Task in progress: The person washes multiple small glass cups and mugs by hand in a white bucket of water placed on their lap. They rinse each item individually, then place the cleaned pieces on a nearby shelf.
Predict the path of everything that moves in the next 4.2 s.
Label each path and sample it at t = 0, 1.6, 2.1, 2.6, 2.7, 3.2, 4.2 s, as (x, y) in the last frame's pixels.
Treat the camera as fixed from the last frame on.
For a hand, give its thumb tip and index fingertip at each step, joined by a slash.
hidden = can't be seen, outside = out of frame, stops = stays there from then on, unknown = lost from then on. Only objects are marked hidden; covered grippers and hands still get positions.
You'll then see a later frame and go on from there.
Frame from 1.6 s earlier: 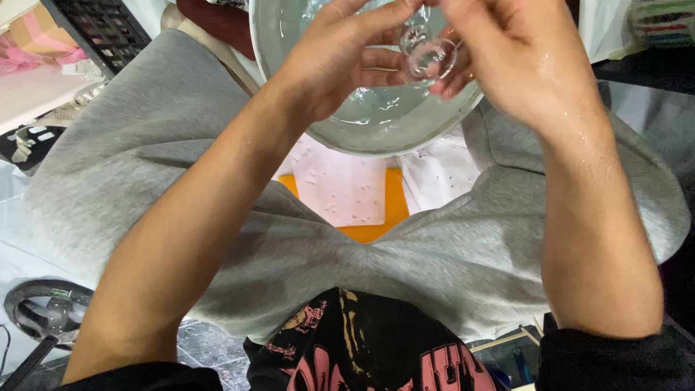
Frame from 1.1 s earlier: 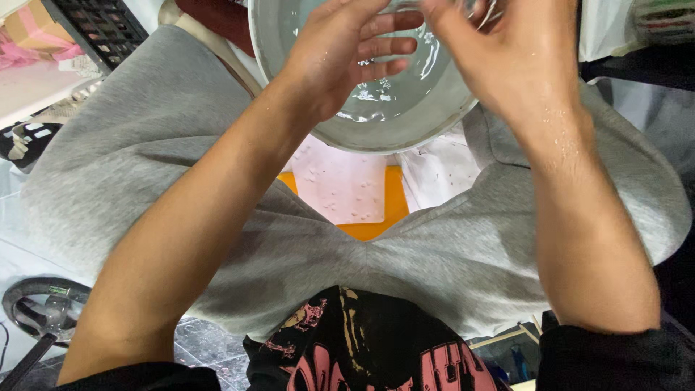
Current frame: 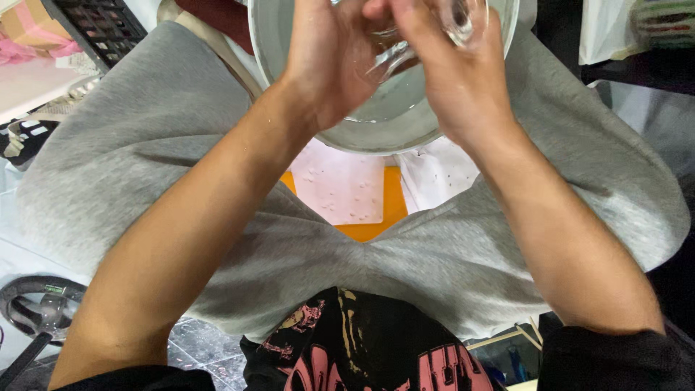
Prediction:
small clear glass: (418, 38) hidden (437, 6) (441, 12) outside outside hidden

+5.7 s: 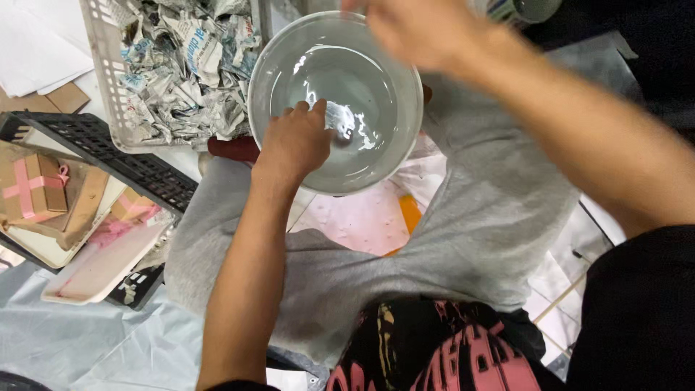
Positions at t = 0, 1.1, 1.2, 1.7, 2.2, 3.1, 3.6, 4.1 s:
left hand: (331, 134)/(319, 109) (321, 170)/(311, 138) (321, 176)/(317, 146) (327, 181)/(318, 150) (327, 180)/(319, 149) (333, 189)/(330, 179) (347, 129)/(331, 119) (341, 110)/(330, 95)
right hand: (373, 31)/(348, 12) (311, 157)/(297, 110) (309, 161)/(298, 112) (316, 164)/(301, 117) (316, 153)/(317, 129) (332, 128)/(326, 111) (347, 143)/(331, 117) (334, 133)/(324, 115)

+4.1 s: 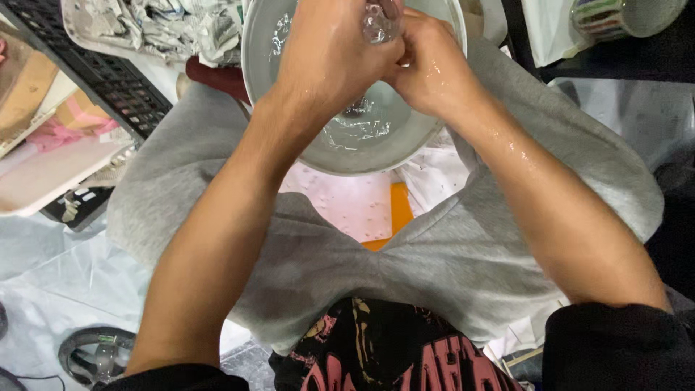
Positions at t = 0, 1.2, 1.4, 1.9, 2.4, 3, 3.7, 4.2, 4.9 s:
small clear glass: (379, 26) (356, 37) (362, 30) (384, 44) (365, 44) (354, 54) (371, 43) (336, 40) (345, 32)
left hand: (396, 36)/(391, 8) (375, 47)/(372, 17) (378, 48)/(380, 1) (371, 24)/(368, 2) (342, 15)/(365, 38) (326, 42)/(344, 36) (335, 44)/(337, 65) (358, 40)/(344, 26) (349, 19)/(370, 38)
right hand: (370, 69)/(366, 42) (371, 74)/(354, 32) (373, 63)/(356, 23) (360, 55)/(364, 46) (340, 68)/(345, 50) (344, 58)/(345, 45) (350, 30)/(386, 29) (376, 11)/(375, 38) (365, 37)/(368, 5)

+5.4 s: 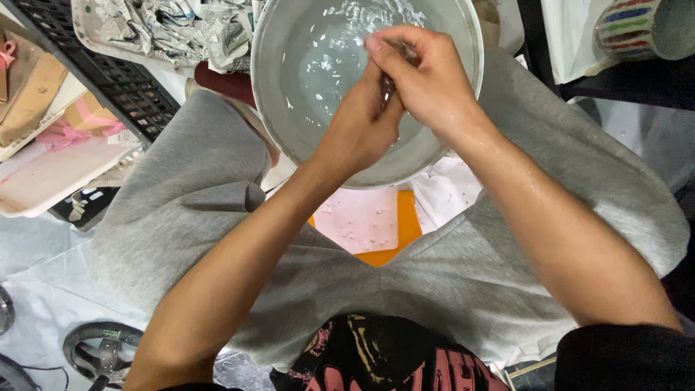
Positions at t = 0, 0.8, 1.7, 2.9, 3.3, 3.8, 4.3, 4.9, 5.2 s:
small clear glass: (391, 71) (375, 67) (391, 71) (379, 103) (379, 113) (376, 43) (387, 51) (392, 40) (383, 32)
left hand: (402, 95)/(402, 61) (393, 87)/(376, 44) (391, 73)/(402, 74) (372, 97)/(374, 95) (379, 103)/(382, 109) (380, 62)/(366, 16) (382, 28)/(364, 4) (338, 12)/(378, 31) outside/(375, 3)
right hand: (370, 45)/(366, 45) (374, 39)/(406, 66) (380, 82)/(383, 43) (385, 123)/(395, 100) (378, 128)/(390, 94) (379, 73)/(384, 46) (384, 93)/(398, 31) (383, 25)/(416, 29) outside/(440, 16)

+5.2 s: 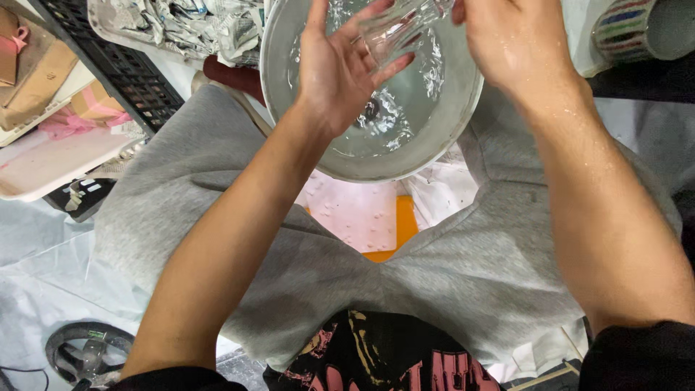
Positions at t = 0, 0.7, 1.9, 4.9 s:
small clear glass: (402, 24) (401, 34) (446, 14) hidden
left hand: outside/(392, 3) outside/(406, 10) (403, 16)/outside (375, 93)/(380, 67)
right hand: outside/(455, 12) outside/(446, 1) (410, 16)/(438, 2) (437, 40)/(437, 28)

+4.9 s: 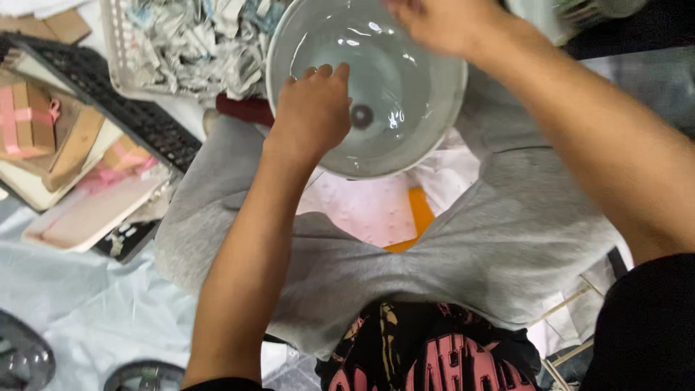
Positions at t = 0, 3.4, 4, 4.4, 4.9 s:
small clear glass: hidden (359, 65) (349, 84) (346, 93) (338, 70)
left hand: (342, 103)/(341, 77) (365, 88)/(358, 54) (347, 102)/(351, 75) (342, 104)/(345, 83) (349, 87)/(341, 63)
right hand: (392, 35)/(391, 23) (372, 73)/(352, 70) (347, 107)/(345, 89) (355, 108)/(354, 99) (341, 85)/(348, 74)

